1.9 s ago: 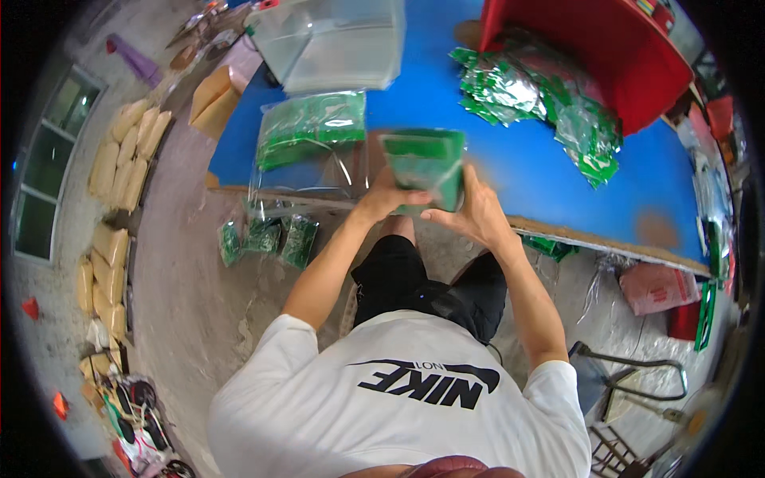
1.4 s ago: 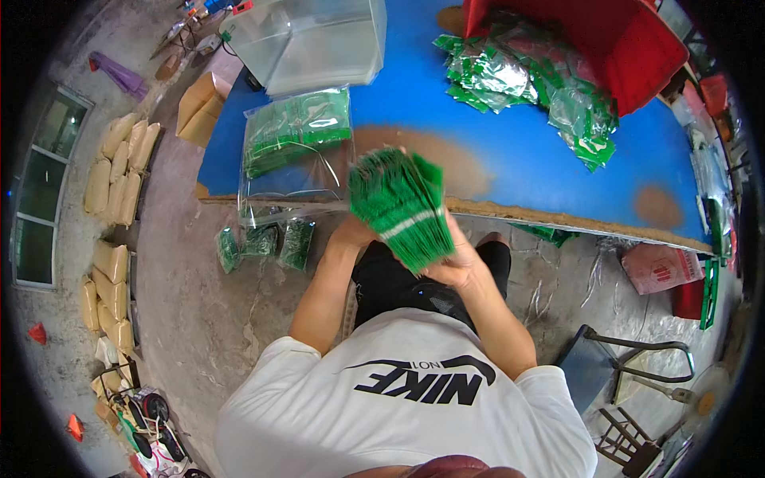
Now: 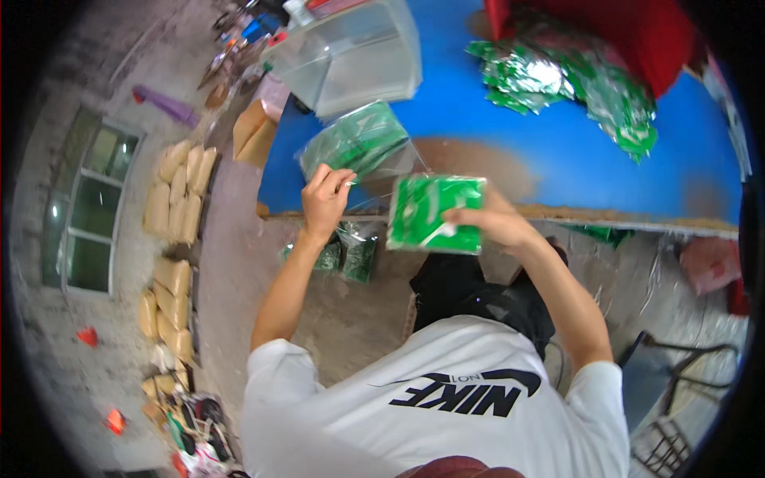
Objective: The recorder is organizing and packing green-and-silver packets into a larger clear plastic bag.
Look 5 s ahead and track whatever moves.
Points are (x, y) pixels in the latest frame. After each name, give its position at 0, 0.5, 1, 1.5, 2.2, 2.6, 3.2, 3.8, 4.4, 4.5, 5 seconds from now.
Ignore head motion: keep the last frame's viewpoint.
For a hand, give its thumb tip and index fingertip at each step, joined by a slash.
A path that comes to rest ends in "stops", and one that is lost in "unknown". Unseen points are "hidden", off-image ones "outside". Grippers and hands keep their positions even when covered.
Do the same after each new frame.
stack of green-and-silver packets: (438, 214) (400, 154) (408, 147) hidden hidden hidden hidden hidden hidden hidden hidden
large clear plastic bag of green packets: (359, 149) (375, 172) (401, 176) (436, 170) (456, 174) (466, 182) (472, 148) (467, 152) (463, 158) (467, 160) (475, 165)
left hand: (352, 176)/(351, 173) (424, 163)/(421, 161) (348, 155)/(356, 143) (391, 147)/(393, 129) (430, 176)/(412, 138) (443, 177)/(427, 128) (424, 227)/(394, 205) (441, 247)/(440, 257) (392, 227)/(399, 221) (402, 166)/(391, 149) unknown
right hand: (449, 214)/(455, 185) (407, 156)/(419, 151) (401, 145)/(442, 148) (450, 146)/(472, 137) (460, 199)/(489, 159) (464, 232)/(467, 215) (441, 200)/(442, 192) (437, 217)/(427, 198) (440, 263)/(442, 257) (438, 263)/(441, 258) (659, 353)/(653, 345)

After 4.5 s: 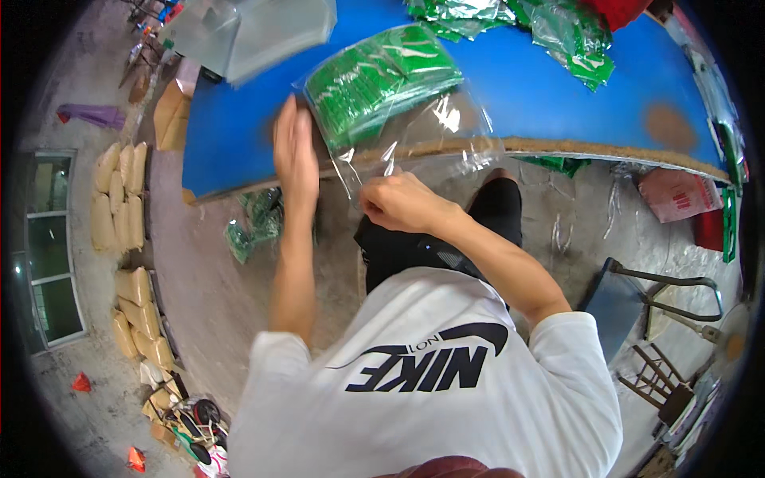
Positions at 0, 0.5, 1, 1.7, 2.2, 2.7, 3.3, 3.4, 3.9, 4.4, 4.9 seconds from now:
large clear plastic bag of green packets: (388, 98) (398, 101) (409, 105) (396, 93) (399, 74) (402, 50) (389, 117) (390, 118) (391, 117) (399, 162) (350, 223)
right hand: (373, 215)/(376, 209) (628, 279)/(621, 271) (507, 159)/(494, 143) (514, 76)/(511, 69) (506, 22)/(501, 26) outside/(489, 3) (469, 98)/(474, 124) (467, 104)/(475, 125) (389, 82)/(410, 60) (436, 89)/(448, 97) (345, 213)/(366, 179)

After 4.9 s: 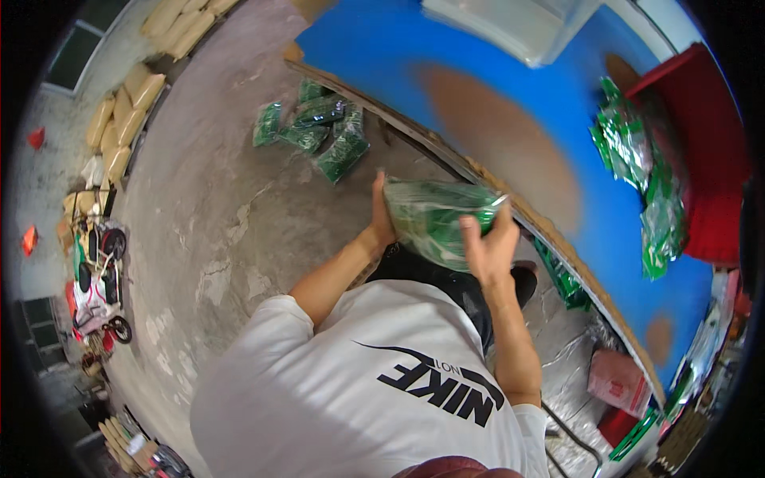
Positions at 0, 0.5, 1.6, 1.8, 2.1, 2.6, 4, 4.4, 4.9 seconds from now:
large clear plastic bag of green packets: (442, 221) (308, 147) hidden hidden (328, 139) stops
loose pile of green-and-silver packets: (639, 173) (639, 173) (618, 170) (608, 172) (610, 170) (613, 195) (633, 190) stops
left hand: (382, 170)/(425, 181) (300, 185)/(322, 187) (523, 179)/(517, 135) (525, 180)/(519, 132) (533, 178)/(525, 123) (535, 186)/(526, 122) (489, 215)/(490, 208) (486, 216)/(488, 205) (485, 214)/(487, 201)
right hand: (458, 216)/(484, 203) (455, 251)/(464, 245) (643, 149)/(664, 160) (624, 143)/(646, 151) (597, 146)/(626, 148) (559, 179)/(599, 171) (522, 226)/(532, 198) (537, 222)/(544, 194) (558, 194)/(559, 195)

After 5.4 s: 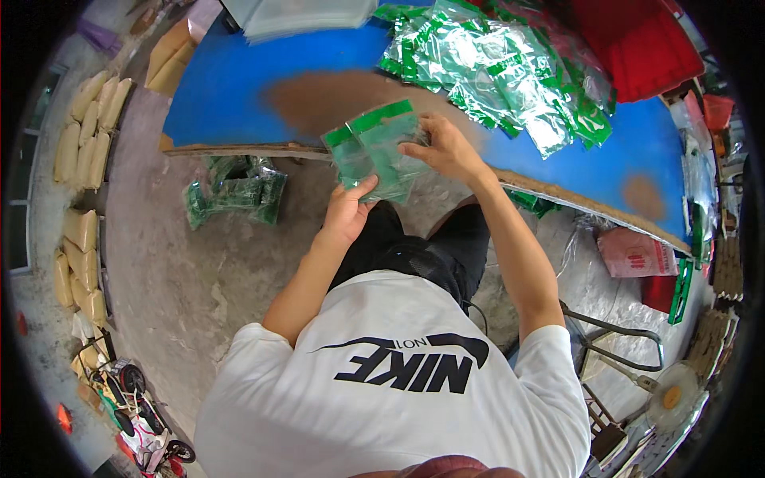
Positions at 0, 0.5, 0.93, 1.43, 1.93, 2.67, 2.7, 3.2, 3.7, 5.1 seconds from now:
stack of green-and-silver packets: (371, 158) (383, 155) (385, 160) (395, 160) (391, 161) (380, 167) (380, 166) (395, 198) (385, 159) (388, 165)
left hand: (371, 177)/(373, 165) (381, 171)/(389, 165) (393, 187)/(390, 170) (397, 182)/(399, 171) (381, 186)/(396, 179) (380, 190)/(382, 175) (380, 193)/(383, 177) (394, 228)/(404, 203) (383, 186)/(398, 172) (381, 188)/(391, 175)
right hand: (405, 150)/(409, 135) (470, 117)/(478, 107) (500, 98)/(529, 90) (487, 101)/(500, 91) (428, 151)/(434, 136) (492, 142)/(501, 131) (490, 140)/(502, 134) (466, 133)/(482, 119) (425, 145)/(421, 151) (439, 162)/(430, 139)

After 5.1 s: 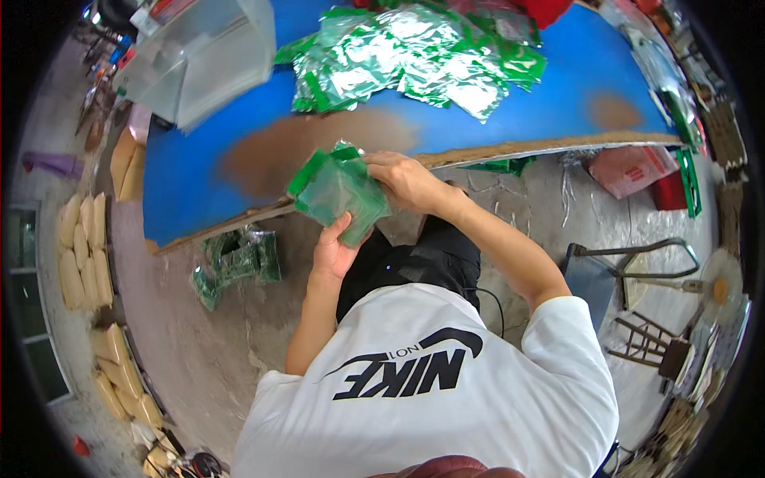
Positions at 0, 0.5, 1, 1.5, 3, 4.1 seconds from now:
stack of green-and-silver packets: (339, 194) (364, 181) (347, 183) (341, 189) (354, 181) (336, 194)
left hand: (343, 216)/(350, 200) (364, 210)/(368, 191) (348, 220)/(357, 195) (342, 217)/(350, 194) (341, 219)/(357, 187) (343, 218)/(346, 195)
right hand: (384, 171)/(366, 154) (414, 144)/(421, 126) (395, 179)/(391, 148) (398, 121)/(414, 109) (393, 177)/(387, 165) (390, 134)/(394, 120)

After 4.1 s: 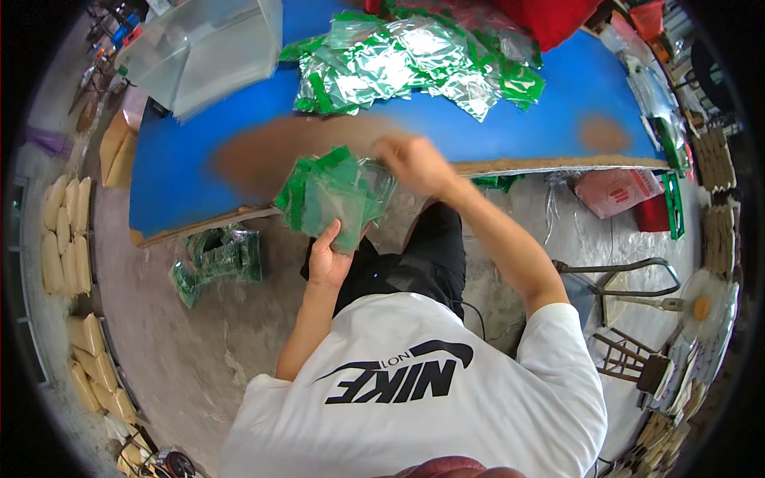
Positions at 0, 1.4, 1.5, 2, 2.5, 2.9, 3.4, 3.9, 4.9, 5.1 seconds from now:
stack of green-and-silver packets: (332, 197) (325, 197) (294, 218) (307, 207) (357, 226) (364, 230) (354, 230) (352, 203) (344, 115) (351, 125)
left hand: (339, 222)/(342, 199) (336, 243)/(334, 222) (303, 251)/(307, 227) (307, 238)/(308, 215) (317, 235)/(340, 222) (341, 251)/(354, 230) (334, 257)/(344, 234) (340, 240)/(345, 211) (357, 162)/(305, 99) (370, 164)/(321, 95)
right hand: (393, 142)/(398, 129) (377, 205)/(352, 159) (350, 224)/(323, 179) (398, 173)/(394, 154) (374, 247)/(361, 253) (379, 221)/(350, 199) (467, 85)/(468, 90) (463, 84)/(479, 90) (355, 155)/(372, 104) (358, 161)/(371, 105)

